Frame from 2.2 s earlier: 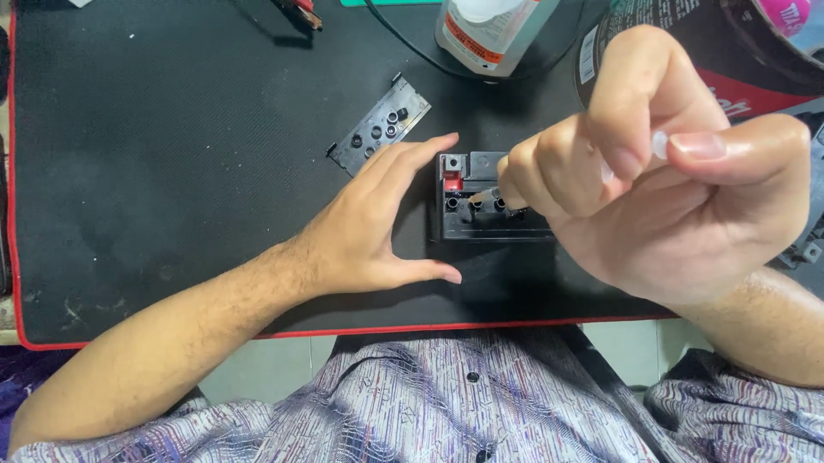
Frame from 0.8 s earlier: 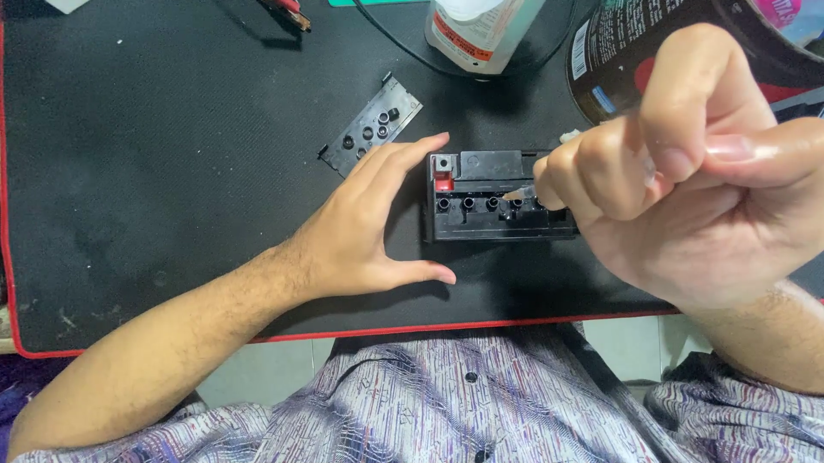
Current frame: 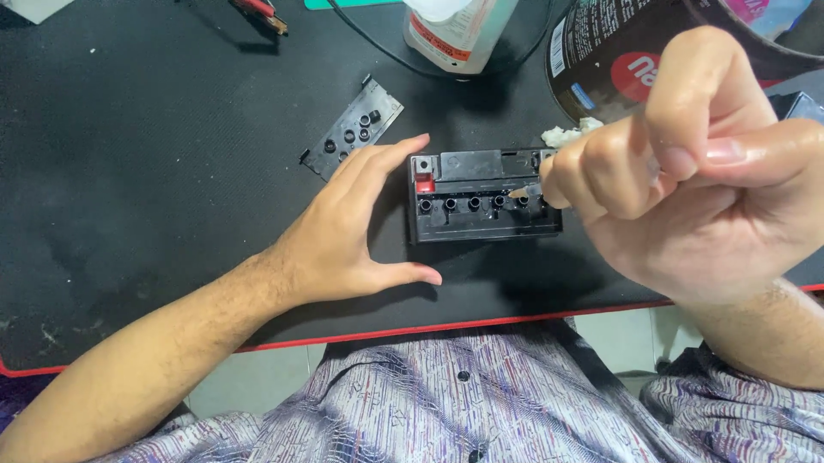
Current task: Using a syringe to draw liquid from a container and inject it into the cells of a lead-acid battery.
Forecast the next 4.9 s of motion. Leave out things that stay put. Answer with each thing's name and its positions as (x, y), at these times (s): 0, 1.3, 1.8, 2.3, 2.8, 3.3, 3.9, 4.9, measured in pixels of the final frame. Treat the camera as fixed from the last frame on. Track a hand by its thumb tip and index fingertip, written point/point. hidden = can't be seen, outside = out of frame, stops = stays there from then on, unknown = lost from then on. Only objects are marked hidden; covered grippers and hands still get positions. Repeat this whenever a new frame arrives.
thin clear plastic syringe: (592, 174) (655, 147) outside outside outside outside outside outside
left hand: (439, 286)/(420, 140) (441, 284)/(405, 134) unknown
right hand: (706, 156)/(683, 152) outside unknown

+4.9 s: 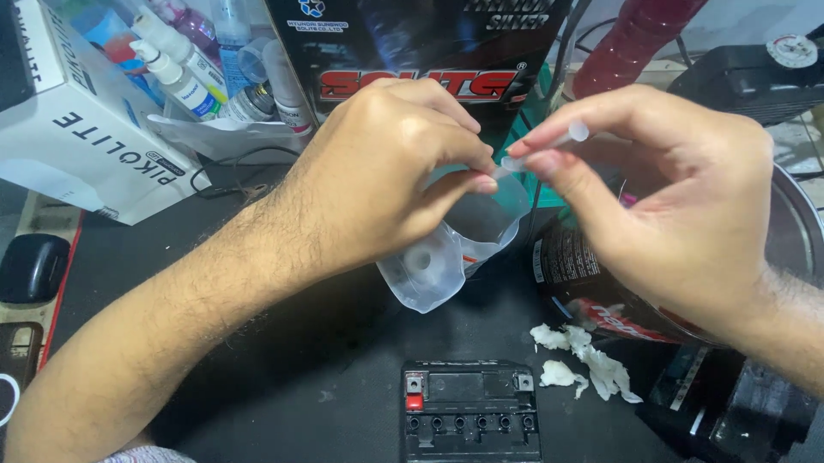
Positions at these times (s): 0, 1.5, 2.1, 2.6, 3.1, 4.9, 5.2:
thin clear plastic syringe: (500, 172) (512, 166) (515, 163) (516, 167) (519, 169) hidden (707, 240)
left hand: (494, 185)/(488, 173) (482, 199)/(473, 192) (481, 201)/(472, 192) (482, 204)/(477, 196) (485, 200)/(478, 192) outside/(394, 352) outside/(406, 345)
right hand: (531, 146)/(538, 143) (544, 130)/(576, 136) (561, 108)/(597, 115) (542, 132)/(576, 129) (543, 132)/(585, 133) unknown

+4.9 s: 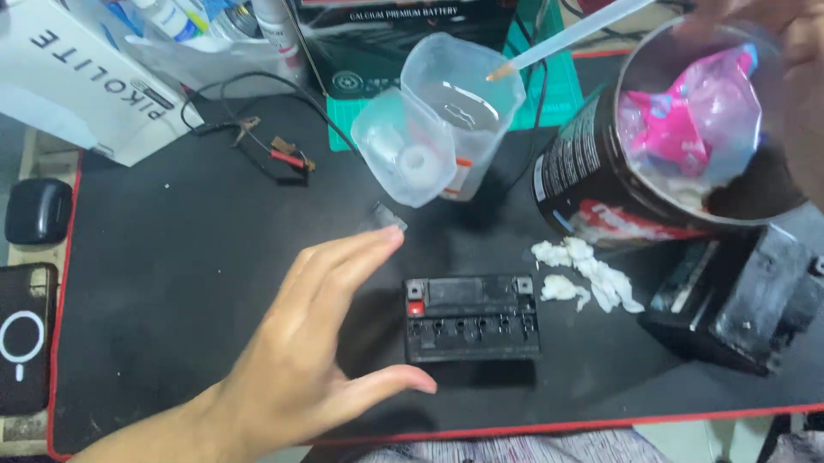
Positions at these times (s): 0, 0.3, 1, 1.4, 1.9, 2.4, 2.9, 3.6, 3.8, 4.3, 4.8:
thin clear plastic syringe: hidden (716, 120) (606, 363) (539, 391) (484, 389) (488, 382) (549, 349) (564, 347) (567, 345) (555, 357) (628, 337)
left hand: (435, 391)/(391, 244) (448, 431)/(406, 255) (455, 367)/(446, 284) (455, 365)/(444, 282) stops

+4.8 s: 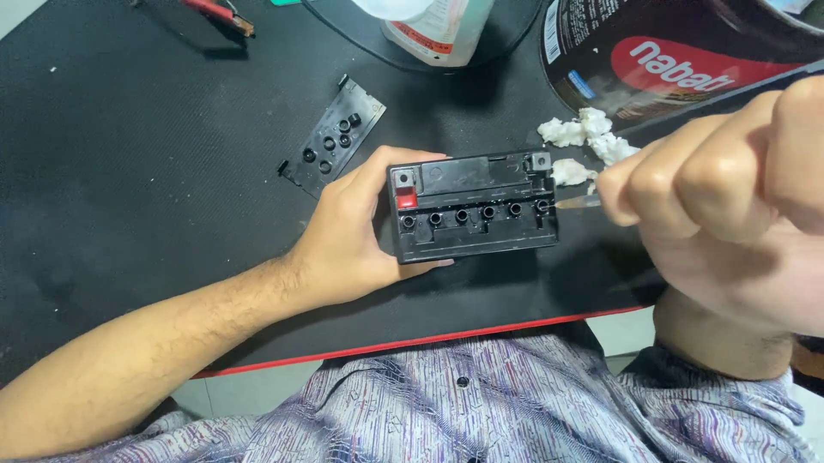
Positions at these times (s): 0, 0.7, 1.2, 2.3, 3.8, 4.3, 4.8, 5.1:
thin clear plastic syringe: (708, 186) (736, 176) (715, 181) (693, 195) (702, 190) (691, 190) (676, 183) (683, 181)
right hand: (787, 200)/(798, 199) outside/(792, 212) (807, 179)/(790, 218) (770, 218)/(766, 232) (812, 174)/(798, 208) (779, 181)/(742, 208) (802, 205)/(756, 226) outside/(781, 245)

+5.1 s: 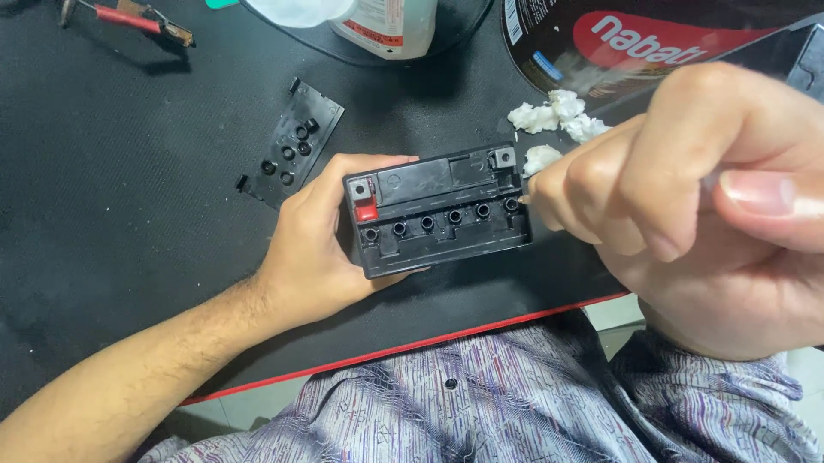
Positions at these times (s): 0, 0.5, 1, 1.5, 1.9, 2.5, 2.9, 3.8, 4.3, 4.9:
thin clear plastic syringe: (631, 195) (633, 186) (646, 187) (629, 174) (624, 166) (627, 171) (623, 188) (686, 191) (795, 17) outside
left hand: (426, 255)/(401, 164) (426, 254)/(401, 162) (426, 252)/(401, 161) (429, 254)/(402, 159) (429, 253)/(401, 161) (429, 253)/(402, 158) (427, 254)/(403, 159) (427, 249)/(403, 155) (424, 280)/(379, 147) (416, 271)/(386, 138)
right hand: (782, 252)/(740, 263) (807, 291)/(759, 287) (749, 181)/(736, 227) (732, 155)/(679, 221) (752, 148)/(694, 209) (766, 135)/(695, 197) (728, 173)/(705, 184) outside outside unknown

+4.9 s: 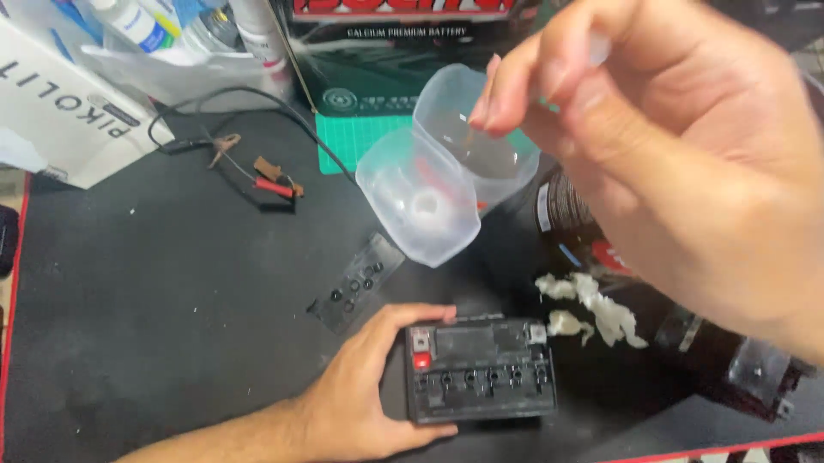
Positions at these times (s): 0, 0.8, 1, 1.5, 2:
thin clear plastic syringe: (534, 93) (511, 76) (508, 79) (503, 65) (506, 52)
small black lead-acid battery with red terminal and open cells: (479, 369) (475, 355) stops
left hand: (453, 428)/(442, 314) (432, 393)/(449, 314) (426, 391)/(449, 316) (435, 380)/(450, 323) (434, 384)/(450, 322)
right hand: (645, 97)/(628, 94) (537, 62)/(526, 87) (529, 63)/(525, 84) (534, 38)/(538, 50) (537, 22)/(529, 46)

